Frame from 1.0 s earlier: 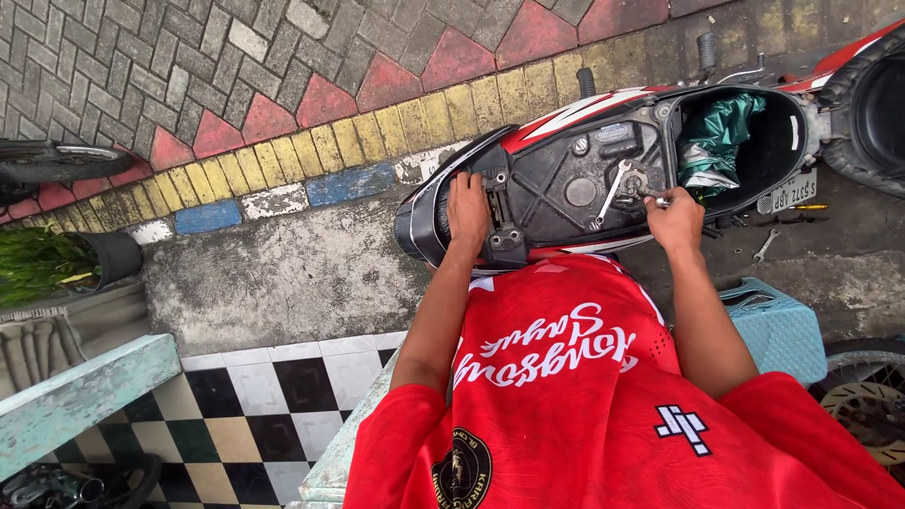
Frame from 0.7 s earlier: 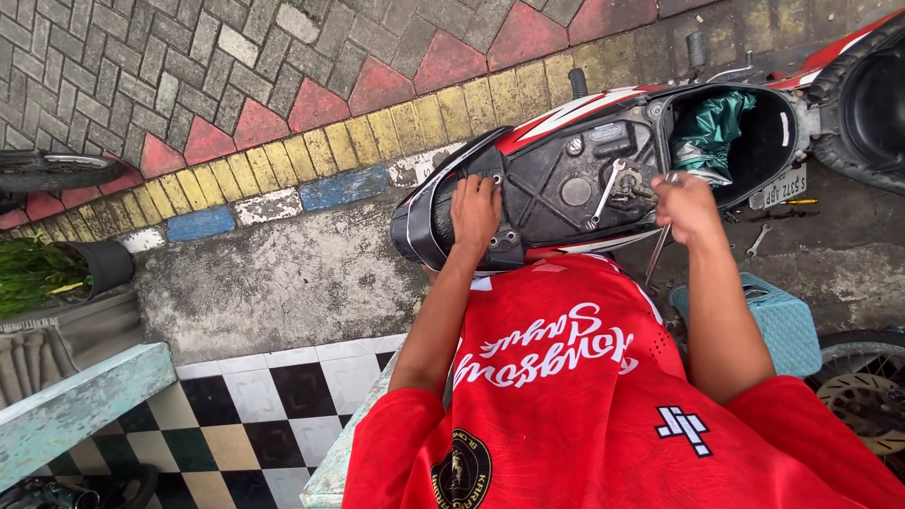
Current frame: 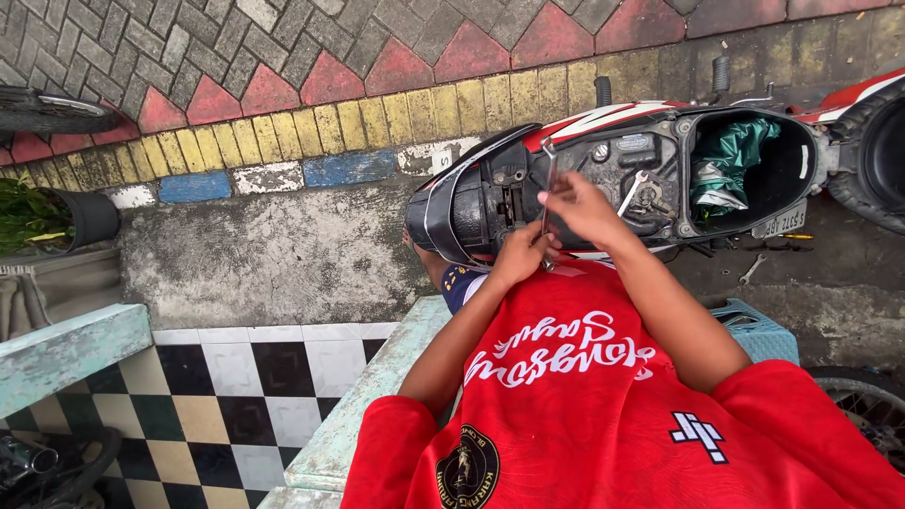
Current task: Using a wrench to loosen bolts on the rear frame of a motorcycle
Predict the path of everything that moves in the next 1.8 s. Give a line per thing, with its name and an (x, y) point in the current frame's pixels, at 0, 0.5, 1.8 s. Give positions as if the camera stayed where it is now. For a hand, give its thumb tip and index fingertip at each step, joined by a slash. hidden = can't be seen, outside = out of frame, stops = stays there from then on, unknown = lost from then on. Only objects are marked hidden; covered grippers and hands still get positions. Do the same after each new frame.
long silver double-ring wrench: (547, 205) (539, 224) (509, 230)
left hand: (555, 238)/(561, 238) (554, 259)/(552, 257) (500, 219)/(434, 170)
right hand: (540, 196)/(551, 181) (542, 236)/(538, 233) (506, 245)/(504, 245)

